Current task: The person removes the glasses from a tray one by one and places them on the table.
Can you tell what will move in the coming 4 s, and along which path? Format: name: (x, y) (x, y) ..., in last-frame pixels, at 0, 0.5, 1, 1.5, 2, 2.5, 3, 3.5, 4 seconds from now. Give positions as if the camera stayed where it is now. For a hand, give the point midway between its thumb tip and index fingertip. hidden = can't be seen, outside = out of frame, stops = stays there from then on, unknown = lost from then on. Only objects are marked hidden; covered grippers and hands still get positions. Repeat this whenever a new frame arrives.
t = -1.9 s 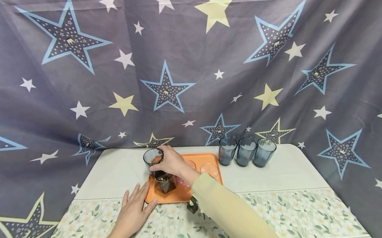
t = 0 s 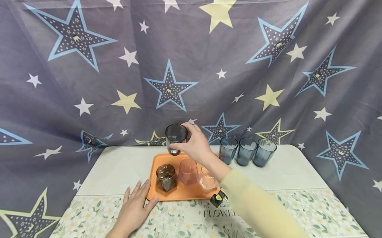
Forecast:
tall blue glass: (175, 138) (187, 133) (203, 131) (223, 132) (241, 138) (256, 144) (270, 152) (282, 157) (288, 156)
right hand: (171, 136) (183, 130) (199, 126) (219, 128) (238, 132) (251, 138) (267, 145) (279, 148) (286, 148)

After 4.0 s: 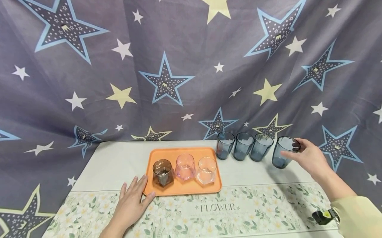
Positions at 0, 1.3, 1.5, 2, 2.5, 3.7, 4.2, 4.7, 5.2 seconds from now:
right hand: (283, 143) (279, 141) (279, 141) (280, 142) (283, 141) (217, 154) (206, 162) (201, 164) (200, 167)

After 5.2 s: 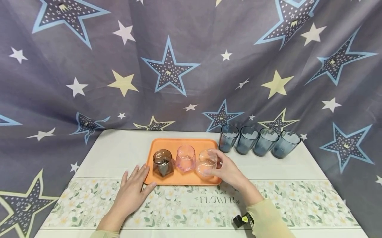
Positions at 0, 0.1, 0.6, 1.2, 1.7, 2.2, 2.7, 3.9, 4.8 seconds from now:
clear faceted glass: (207, 165) (207, 165) (216, 156) (230, 157) (233, 162) stops
right hand: (201, 160) (202, 160) (211, 152) (226, 152) (228, 155) (229, 156) (229, 156) (191, 148) (182, 154)

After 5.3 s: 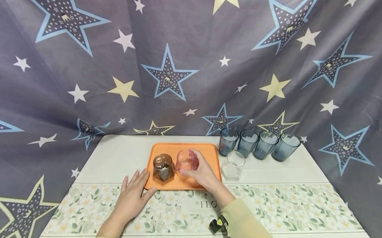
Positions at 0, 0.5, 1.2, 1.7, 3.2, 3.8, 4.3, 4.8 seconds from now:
pink faceted glass: (187, 163) (187, 163) (190, 162) (202, 160) (248, 151) (262, 154) (263, 159) (261, 163)
right hand: (181, 159) (181, 159) (184, 158) (196, 157) (243, 146) (258, 148) (259, 152) (257, 158)

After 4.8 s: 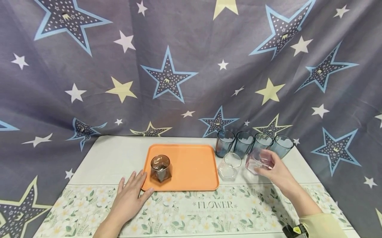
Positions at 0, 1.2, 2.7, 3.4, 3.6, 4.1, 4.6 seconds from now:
pink faceted glass: (259, 163) (253, 167) stops
right hand: (253, 159) (247, 163) (250, 157) (226, 145) (212, 145) (173, 152) (160, 160)

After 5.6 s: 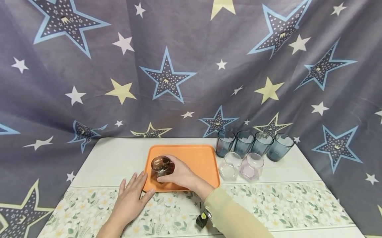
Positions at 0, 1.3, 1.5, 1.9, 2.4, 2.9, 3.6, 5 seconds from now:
brown faceted glass: (162, 169) (191, 161) (198, 160) (208, 157) (227, 154) (245, 152) (274, 149) (277, 166)
right hand: (156, 166) (184, 159) (190, 157) (201, 155) (219, 152) (239, 148) (267, 145) (272, 161)

